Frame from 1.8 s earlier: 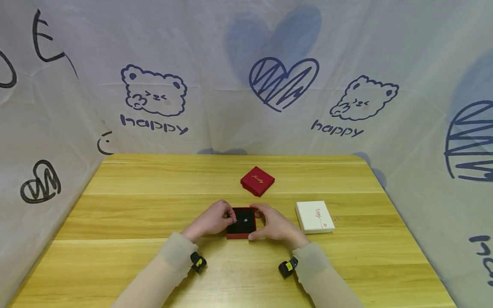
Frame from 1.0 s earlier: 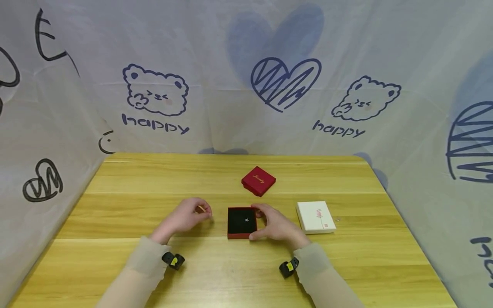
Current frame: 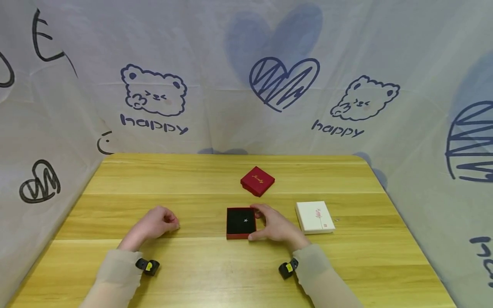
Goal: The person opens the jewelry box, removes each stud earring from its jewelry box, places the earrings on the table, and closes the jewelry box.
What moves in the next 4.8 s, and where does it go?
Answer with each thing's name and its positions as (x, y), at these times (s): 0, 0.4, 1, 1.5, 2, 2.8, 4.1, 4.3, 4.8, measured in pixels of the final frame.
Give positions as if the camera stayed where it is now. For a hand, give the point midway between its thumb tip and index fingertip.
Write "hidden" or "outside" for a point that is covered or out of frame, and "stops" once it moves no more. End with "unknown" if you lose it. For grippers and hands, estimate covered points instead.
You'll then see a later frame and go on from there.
left hand: (180, 223) (179, 222) (178, 223) (180, 215) (207, 205) (241, 213) (245, 218) stops

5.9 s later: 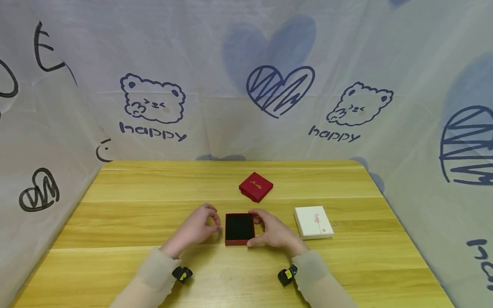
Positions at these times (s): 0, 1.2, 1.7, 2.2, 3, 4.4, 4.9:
small silver stud earring: (220, 229) (167, 231) (167, 237) stops
left hand: (219, 223) (169, 227) (170, 232) (171, 231) (178, 218) (229, 223) (229, 223)
right hand: (246, 223) (246, 223) (246, 223) (246, 223) (246, 222) (246, 216) (247, 204)

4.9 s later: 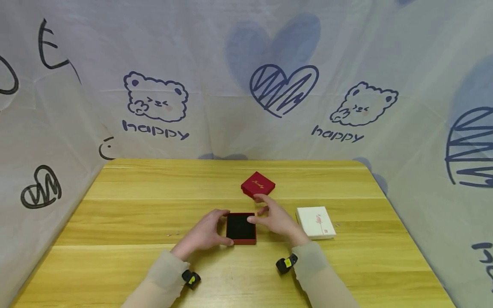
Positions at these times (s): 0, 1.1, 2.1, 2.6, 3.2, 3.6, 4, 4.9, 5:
red jewelry box lid with gold lettering: (258, 185) (258, 185) (257, 185) (250, 187) (240, 198) (239, 206) (241, 215) (241, 224) (241, 224)
left hand: (231, 223) (231, 222) (230, 222) (229, 213) (229, 196) (230, 200) (230, 209) (230, 220) (230, 220)
right hand: (249, 204) (262, 185) (262, 186) (257, 188) (249, 197) (248, 203) (249, 210) (249, 219) (249, 219)

